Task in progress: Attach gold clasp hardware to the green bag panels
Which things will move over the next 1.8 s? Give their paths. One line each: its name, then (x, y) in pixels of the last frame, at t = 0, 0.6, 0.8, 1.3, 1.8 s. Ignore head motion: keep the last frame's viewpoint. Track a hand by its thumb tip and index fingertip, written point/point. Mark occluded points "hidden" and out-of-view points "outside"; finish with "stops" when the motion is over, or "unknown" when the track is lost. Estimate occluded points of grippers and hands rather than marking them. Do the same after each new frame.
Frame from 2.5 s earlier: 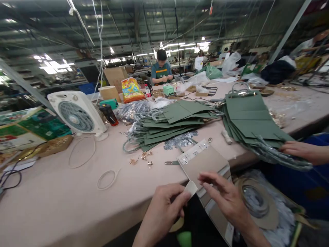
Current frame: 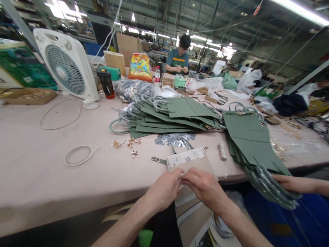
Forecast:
strip of off-white tape: (181, 176) (179, 179) (178, 179) (174, 176) (171, 183)
left hand: (183, 180)/(187, 177) (181, 175)/(182, 181) (180, 174)/(181, 179) (173, 176)/(173, 159) (171, 181)/(174, 188)
right hand: (184, 182)/(181, 182) (188, 157)/(188, 160) (187, 157)/(186, 156) (186, 152)/(184, 151) (175, 184)/(172, 186)

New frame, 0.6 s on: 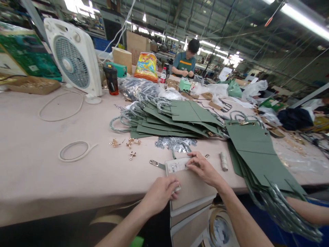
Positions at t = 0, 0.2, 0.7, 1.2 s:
strip of off-white tape: (177, 188) (176, 187) (173, 184) (169, 192)
left hand: (180, 183)/(181, 190) (179, 182)/(180, 188) (171, 184)/(173, 165) (169, 190)/(172, 198)
right hand: (189, 165)/(188, 167) (188, 164)/(187, 163) (187, 160)/(186, 158) (174, 193)/(170, 196)

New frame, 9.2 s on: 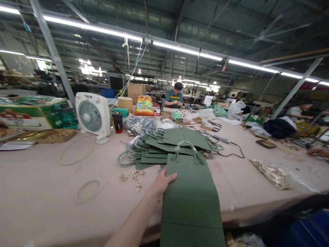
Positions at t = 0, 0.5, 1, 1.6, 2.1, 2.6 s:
green bag panel with beige lining: (190, 196) (191, 214) (192, 211) (191, 206) stops
small gold clasp: hidden hidden hidden (138, 187) (150, 183) (148, 189)
left hand: (178, 175)/(175, 169) (179, 216)/(175, 195) (178, 214)/(169, 191) (171, 214)/(173, 204) (160, 210)/(165, 209) (146, 191)/(150, 187)

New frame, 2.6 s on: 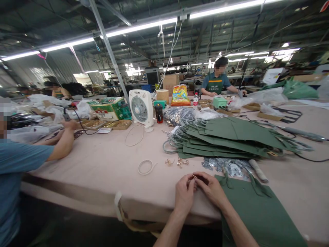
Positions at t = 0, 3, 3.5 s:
small white packet: hidden (168, 121) (188, 156)
left hand: (194, 180)/(196, 177) (175, 123)/(173, 123) (190, 158)/(191, 154)
right hand: (196, 179)/(193, 176) (201, 167)/(200, 165) (196, 166)/(195, 162)

